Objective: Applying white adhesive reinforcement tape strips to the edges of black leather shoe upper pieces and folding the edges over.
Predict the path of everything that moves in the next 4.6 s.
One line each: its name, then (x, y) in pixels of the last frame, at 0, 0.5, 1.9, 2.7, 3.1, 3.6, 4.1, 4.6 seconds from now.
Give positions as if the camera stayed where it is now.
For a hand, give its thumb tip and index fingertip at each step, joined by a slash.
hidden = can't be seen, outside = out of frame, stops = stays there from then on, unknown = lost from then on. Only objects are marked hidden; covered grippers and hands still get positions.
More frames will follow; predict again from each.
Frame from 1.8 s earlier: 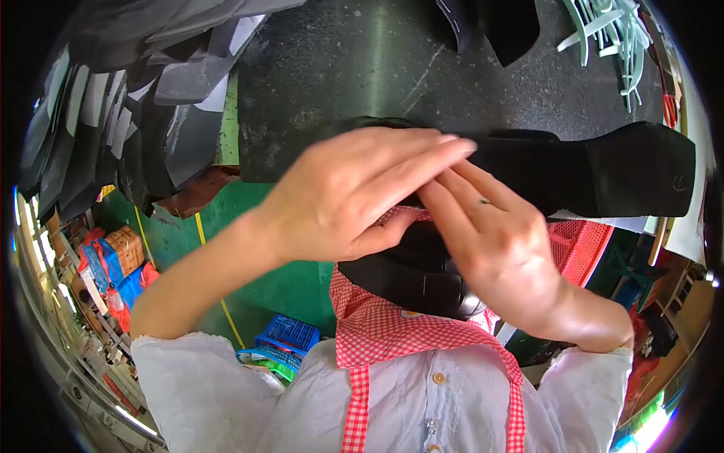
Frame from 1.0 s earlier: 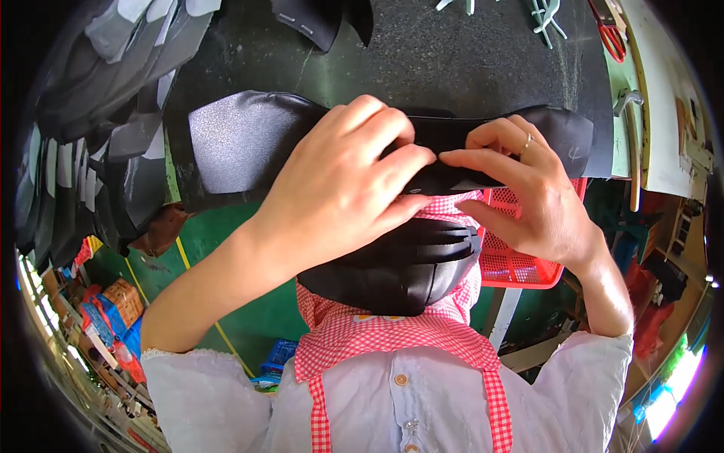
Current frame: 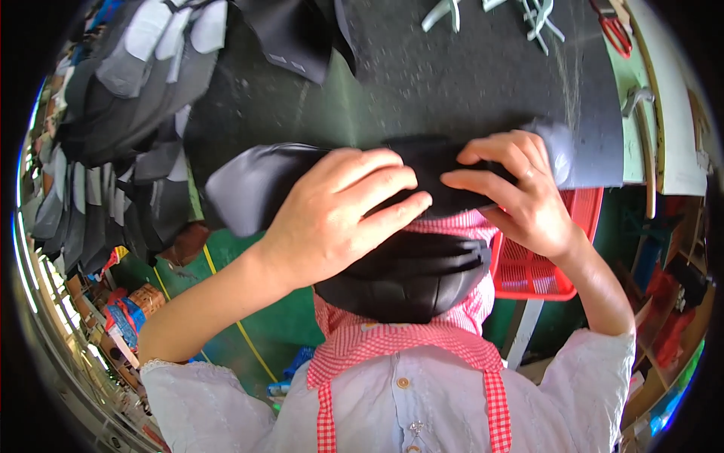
black leather shoe upper piece: (424, 176) (398, 290) stops
black leather shoe upper piece: (303, 32) (303, 32) (384, 114) (380, 138) (401, 136) (415, 129) (435, 113) (428, 146)
white reinforcement tape strip: hidden hidden (476, 170) (393, 152) (418, 146) (429, 144) (440, 136) hidden
left hand: (388, 219)/(421, 199) (308, 208)/(331, 173) (356, 224)/(359, 164) (349, 223)/(350, 173) (356, 225)/(348, 164) (430, 210)/(457, 162) (403, 196)/(438, 148) (384, 145)/(398, 123)
right hand: (479, 192)/(465, 177) (500, 102)/(493, 92) (488, 177)/(501, 154) (399, 149)/(410, 115) (491, 137)/(497, 124) (522, 119)/(524, 110) (470, 112)/(447, 52) (476, 154)/(439, 116)

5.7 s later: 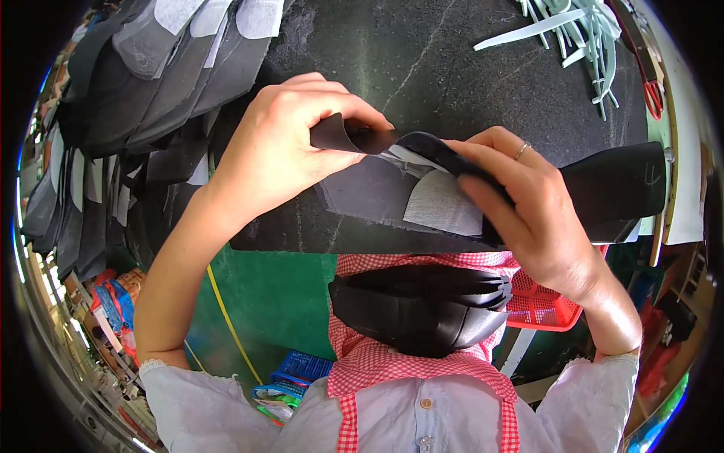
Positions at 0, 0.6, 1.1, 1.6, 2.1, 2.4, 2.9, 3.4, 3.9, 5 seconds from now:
black leather shoe upper piece: (452, 164) (462, 148) (465, 138) (479, 140) (496, 176) (479, 173) (473, 179) (482, 186) (535, 197) (460, 186)
white reinforcement tape strip: (419, 160) (447, 161) (459, 153) hidden hidden hidden hidden hidden (566, 179) hidden
left hand: (362, 146)/(375, 123) (409, 163)/(394, 125) (419, 158)/(414, 114) (438, 149)/(430, 120) (370, 162)/(408, 142) (348, 153)/(384, 124) (306, 147)/(350, 129) (444, 291)/(465, 215) (543, 176)/(544, 158) (508, 228)/(535, 193)
right hand: (471, 176)/(456, 153) (476, 136)/(475, 126) (473, 106)/(476, 92) (493, 136)/(488, 121) (487, 240)/(448, 182) (459, 232)/(436, 157) (430, 234)/(395, 175) (579, 232)/(545, 179) (618, 172)/(600, 158) (573, 233)/(565, 191)

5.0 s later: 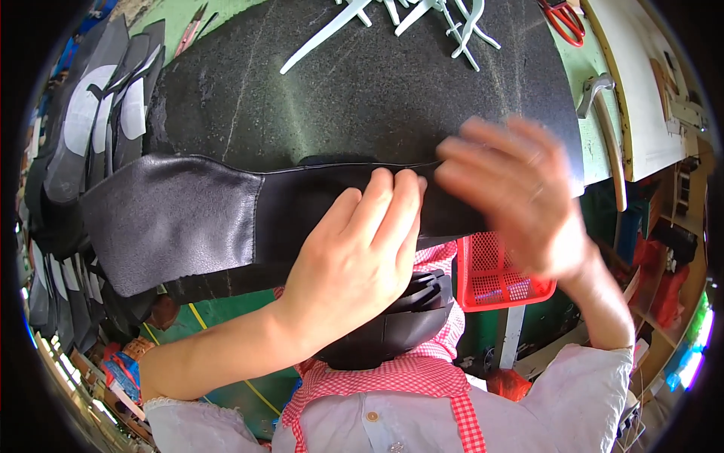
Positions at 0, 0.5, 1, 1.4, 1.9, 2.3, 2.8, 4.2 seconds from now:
black leather shoe upper piece: (334, 204) (360, 194) (377, 330) (361, 341) stops
black leather shoe upper piece: hidden hidden hidden (118, 111) (195, 81) (332, 182) (321, 198) (342, 194)
white reinforcement tape strip: (322, 34) (322, 34) (322, 34) (334, 11) outside (382, 189) (289, 240) (354, 205)
left hand: (391, 233)/(413, 188) (318, 243)/(339, 212) (344, 346)/(334, 327) (122, 117)/(98, 72) (207, 120)/(211, 62) (380, 294)/(402, 257) (288, 297)/(300, 276) (367, 265)/(392, 231)
right hand: (484, 216)/(452, 173) (461, 237)/(443, 194) (463, 160)/(449, 151) (395, 11)/outside outside/(505, 23) (436, 118)/(425, 142) (297, 249)/(301, 236) (466, 167)/(470, 153)

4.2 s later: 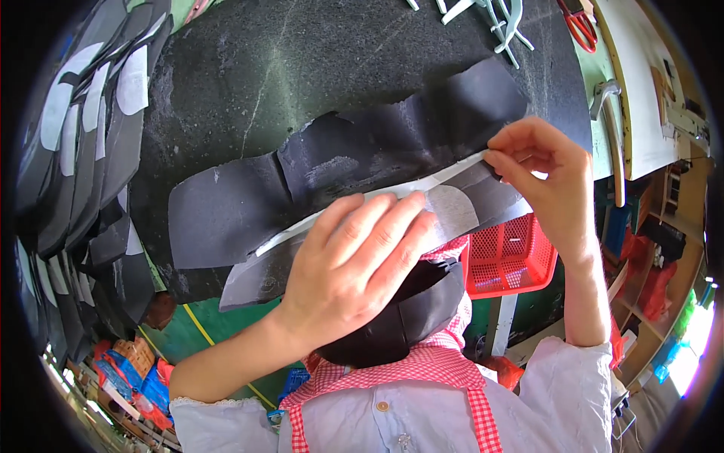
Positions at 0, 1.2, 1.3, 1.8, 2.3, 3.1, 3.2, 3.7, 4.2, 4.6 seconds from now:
black leather shoe upper piece: (368, 181) (389, 195) (382, 201) (367, 195) (381, 191) (405, 203) (361, 196) (370, 190) (356, 197) (369, 201)
white reinforcement tape strip: (385, 193) hidden hidden hidden hidden hidden hidden (483, 170) hidden hidden
left hand: (391, 254)/(423, 219) (350, 235)/(362, 192) (332, 252)/(349, 198) (238, 214)/(260, 152) (199, 186)/(234, 174) (381, 288)/(389, 197) (449, 286)/(471, 157) (450, 170)/(439, 158) (434, 222)/(465, 179) (379, 277)/(405, 237)
right hand: (492, 157)/(495, 145) (435, 254)/(403, 208) (449, 258)/(419, 208) (363, 192)/(314, 166) (348, 237)/(299, 192) (546, 218)/(512, 136) (515, 220)/(469, 144) (508, 151)/(497, 134) (531, 178)/(510, 164) (521, 220)/(515, 181)

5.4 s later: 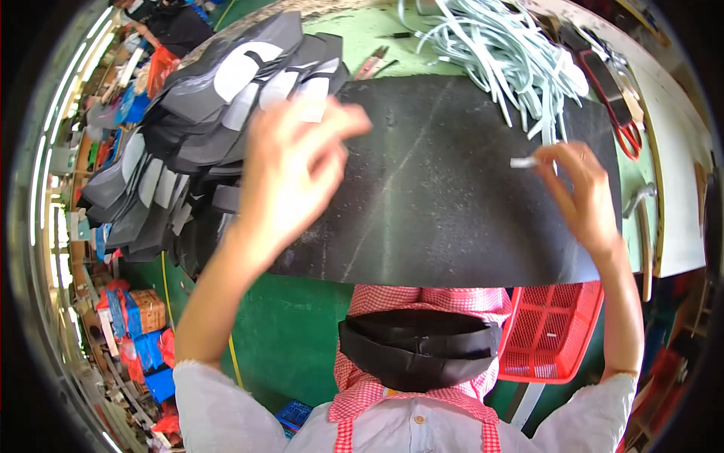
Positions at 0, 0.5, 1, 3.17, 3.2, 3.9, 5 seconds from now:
black leather shoe upper piece: hidden (356, 99) (433, 230) (417, 226) (418, 226) (426, 230) (447, 237)
white reinforcement tape strip: (525, 162) (548, 219) (464, 267) (406, 242) (407, 242) (402, 228) (454, 243)
left hand: (335, 151)/(356, 126) (313, 117)/(346, 87) (403, 320)/(418, 283) (369, 236)/(368, 225) (369, 237)/(368, 227) (367, 222)/(364, 202) (454, 294)/(484, 267)
right hand: (542, 168)/(543, 158) (561, 208)/(554, 208) (476, 270)/(484, 268) (424, 245)/(429, 241) (424, 245)/(429, 241) (422, 230)/(437, 223) (541, 252)/(550, 239)

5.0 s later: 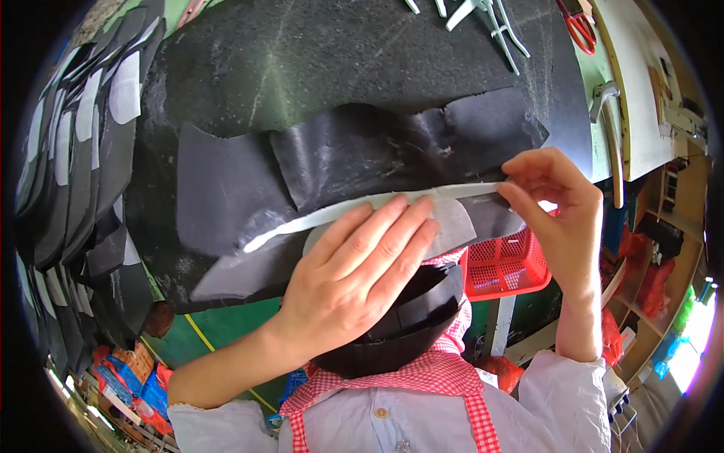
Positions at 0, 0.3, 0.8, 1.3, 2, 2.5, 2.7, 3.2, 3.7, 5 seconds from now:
black leather shoe upper piece: (362, 193) (360, 191) (382, 188) (394, 214) (359, 237) (387, 228) (403, 228) (399, 214) (387, 204) (402, 226)
white reinforcement tape strip: (373, 200) (372, 200) (393, 201) hidden hidden hidden hidden hidden (483, 190) hidden
left hand: (394, 264)/(424, 226) (395, 261)/(415, 235) (339, 170)/(393, 77) (329, 210)/(361, 184) (227, 248)/(250, 170) (213, 228)/(242, 208) (264, 275)/(271, 235) (395, 307)/(398, 232) (457, 193)/(451, 177) (369, 278)/(379, 263)
right hand: (499, 187)/(510, 169) (490, 171)/(504, 162) (430, 171)/(409, 112) (458, 203)/(423, 184) (346, 271)/(318, 205) (362, 277)/(308, 228) (343, 292)/(301, 246) (579, 200)/(525, 130) (509, 182)/(512, 156) (457, 262)/(442, 248)

